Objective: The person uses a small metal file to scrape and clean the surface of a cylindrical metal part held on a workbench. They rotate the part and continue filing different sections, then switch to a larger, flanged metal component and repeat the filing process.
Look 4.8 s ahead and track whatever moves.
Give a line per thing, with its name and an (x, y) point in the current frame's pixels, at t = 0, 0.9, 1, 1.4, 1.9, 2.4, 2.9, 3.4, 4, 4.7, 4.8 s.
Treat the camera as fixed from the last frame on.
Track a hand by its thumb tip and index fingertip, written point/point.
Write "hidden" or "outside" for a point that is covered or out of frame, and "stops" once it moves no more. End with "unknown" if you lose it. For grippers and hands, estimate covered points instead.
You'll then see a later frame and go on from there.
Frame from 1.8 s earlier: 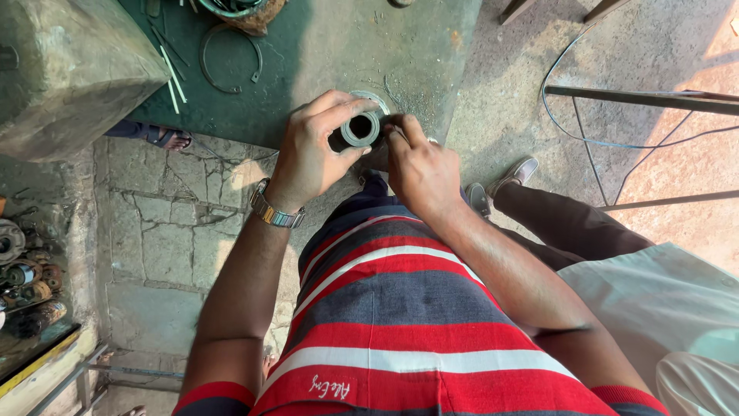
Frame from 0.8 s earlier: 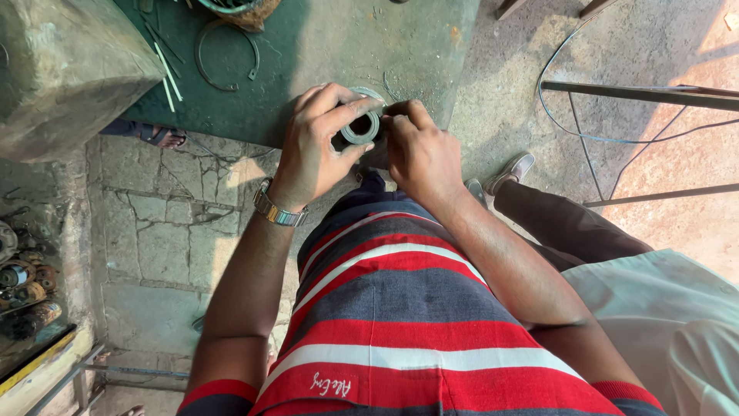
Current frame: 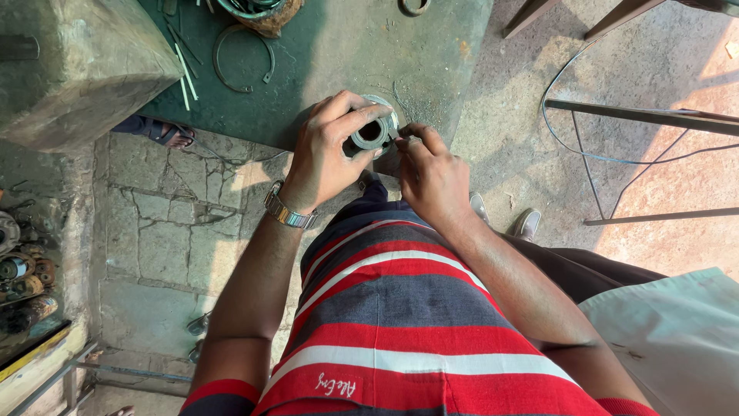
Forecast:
flanged cylindrical metal part: (371, 128) (369, 128) (369, 128) (369, 128) (369, 130) (367, 130) (364, 133) (362, 134) (327, 126) (355, 120) (356, 119)
small flat metal file: (396, 138) (393, 133) (391, 121) (388, 120) (393, 129) (390, 142) (383, 126) (383, 128) (356, 121) (376, 128) (378, 127)
left hand: (379, 151)/(389, 109) (381, 151)/(389, 108) (380, 149)/(386, 105) (384, 147)/(381, 97) (381, 151)/(377, 105) (377, 154)/(366, 94) (369, 158)/(376, 110) (375, 158)/(365, 105) (336, 144)/(331, 106) (361, 141)/(357, 99) (366, 140)/(360, 97)
right hand: (403, 155)/(396, 138) (399, 151)/(393, 137) (399, 150)/(394, 134) (397, 152)/(392, 133) (400, 151)/(394, 137) (398, 160)/(391, 142) (393, 163)/(387, 137) (387, 158)/(382, 135) (360, 167)/(356, 128) (381, 170)/(376, 136) (384, 167)/(377, 136)

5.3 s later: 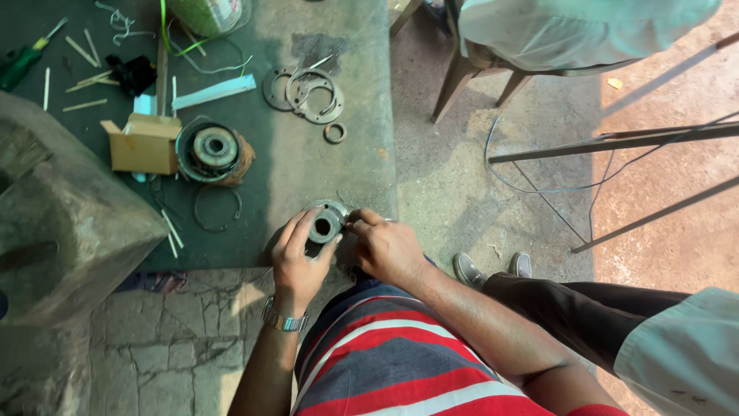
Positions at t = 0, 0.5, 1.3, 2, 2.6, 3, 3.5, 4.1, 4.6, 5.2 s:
small flat metal file: (348, 224) (354, 222) (346, 212) (354, 211) (349, 209) (352, 217) (346, 214) stops
right hand: (363, 249)/(348, 227) (366, 238)/(358, 229) (360, 226)/(350, 214) (364, 222)/(361, 217) (365, 221)/(353, 213) (362, 227)/(355, 220) (368, 236)/(352, 221) (362, 232)/(351, 221) (358, 231)/(348, 218) (363, 228)/(350, 219)

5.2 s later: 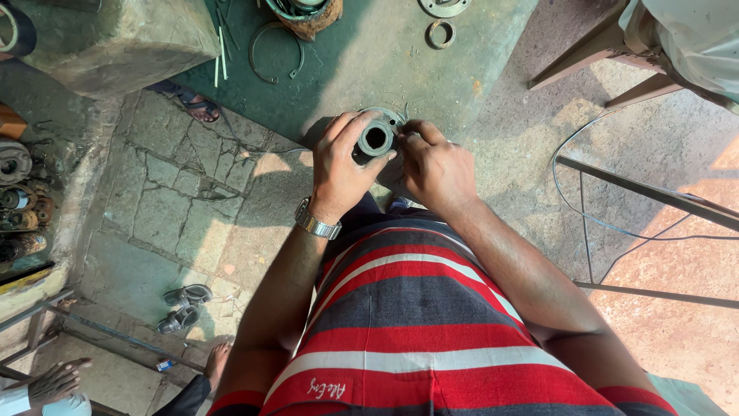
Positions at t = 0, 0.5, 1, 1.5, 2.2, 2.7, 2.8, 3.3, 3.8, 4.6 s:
flanged cylindrical metal part: (376, 135) (374, 139) (374, 140) (372, 139) (373, 137) (360, 125) (360, 128) (372, 148) (465, 278) (402, 161)
small flat metal file: (401, 133) (397, 143) (396, 137) (395, 138) (399, 125) (471, 112) (472, 117) (526, 124) (518, 139) (468, 132)
left hand: (392, 154)/(378, 111) (380, 166)/(387, 120) (381, 162)/(388, 115) (385, 159)/(369, 114) (385, 155)/(378, 113) (345, 119)/(342, 110) (342, 119)/(339, 111) (361, 164)/(332, 109) (456, 345)/(403, 249) (379, 147)/(382, 134)
right hand: (408, 158)/(400, 142) (403, 167)/(396, 144) (401, 167)/(397, 146) (401, 161)/(396, 145) (410, 147)/(403, 136) (481, 124)/(479, 111) (476, 127)/(475, 117) (514, 117)/(523, 103) (496, 140)/(512, 118) (468, 125)/(450, 109)

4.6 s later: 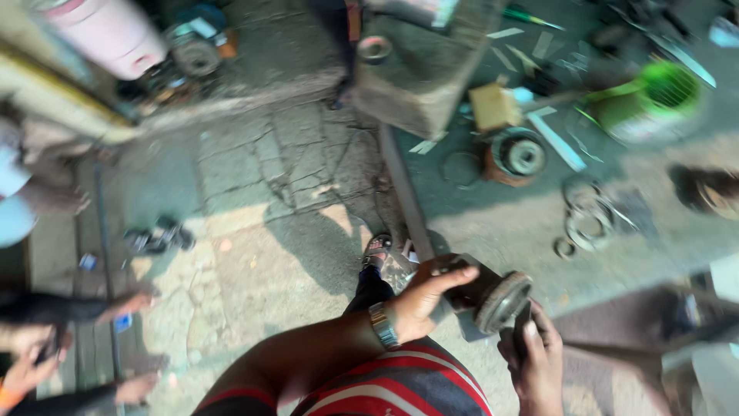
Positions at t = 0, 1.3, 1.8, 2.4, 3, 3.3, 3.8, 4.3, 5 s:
flanged cylindrical metal part: (487, 295) (485, 254) (485, 254) (480, 260) (487, 261) (476, 244) (474, 253) stops
small flat metal file: (523, 324) (529, 260) (538, 317) (490, 308) (498, 310) (490, 315) (488, 275) (475, 273) (475, 275)
left hand: (471, 273)/(476, 267) (440, 267)/(439, 253) (446, 290)/(471, 222) (447, 302)/(494, 234) (468, 291)/(499, 252) (452, 266)/(491, 236) (440, 255)/(488, 243) (440, 252)/(487, 242) (451, 262)/(485, 242)
right hand: (529, 318)/(520, 297) (515, 250)/(519, 237) (535, 324)/(547, 300) (478, 317)/(494, 307) (489, 319)/(504, 312) (483, 330)/(504, 317) (483, 299)/(492, 279) (478, 289)/(475, 281) (470, 293)/(475, 279)

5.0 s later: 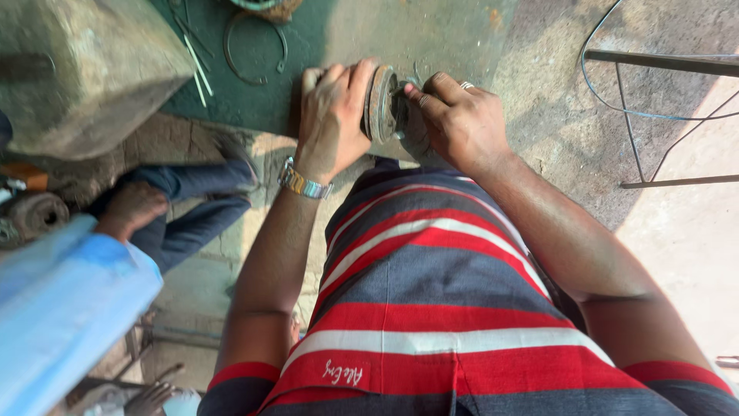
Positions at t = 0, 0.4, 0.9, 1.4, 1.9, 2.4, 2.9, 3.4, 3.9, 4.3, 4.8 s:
flanged cylindrical metal part: (376, 104) (377, 108) (384, 100) (388, 98) (381, 106) (381, 96) (384, 102) (377, 75) (378, 86) (376, 93) (392, 68)
small flat metal file: (405, 92) (395, 76) (411, 63) (422, 69) (420, 77) (408, 82) (411, 98) (404, 42) (403, 59) (410, 65) (417, 38)
left hand: (377, 109)/(374, 59) (380, 111)/(370, 64) (373, 117)/(369, 59) (396, 97)/(373, 50) (372, 116)/(364, 75) (387, 108)/(364, 69) (368, 128)/(367, 78) (369, 93)/(362, 45) (356, 101)/(361, 54) (356, 99)/(359, 65) (373, 95)/(375, 44)
right hand: (421, 111)/(410, 96) (427, 104)/(401, 73) (437, 80)/(421, 54) (435, 91)/(420, 71) (443, 90)/(429, 71) (433, 100)/(412, 77) (433, 113)/(413, 95) (429, 59)/(415, 35) (433, 78)/(428, 59) (428, 81)/(425, 67) (439, 59)/(429, 35)

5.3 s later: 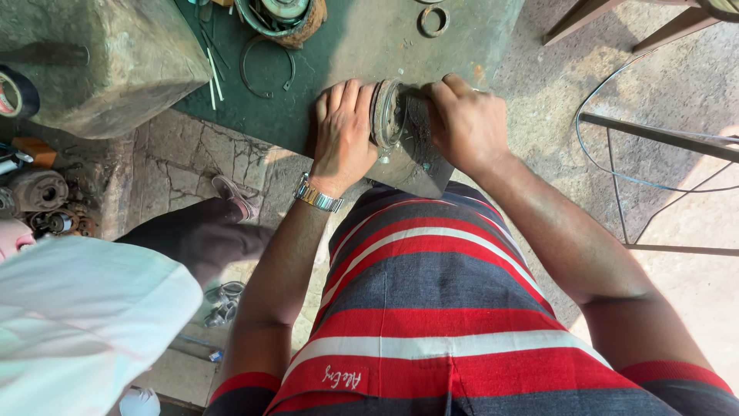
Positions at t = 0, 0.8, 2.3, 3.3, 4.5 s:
flanged cylindrical metal part: (385, 113) (385, 108) (389, 122) (388, 129) (386, 128)
small flat metal file: (417, 92) (411, 84) (418, 101) (414, 120) (409, 142)
left hand: (367, 134)/(374, 89) (384, 120)/(372, 75) (385, 142)/(386, 94) (370, 143)/(379, 105) (371, 142)/(376, 107)
right hand: (436, 104)/(434, 95) (431, 106)/(425, 85) (439, 123)/(428, 98) (426, 140)/(423, 122) (423, 160)/(414, 135)

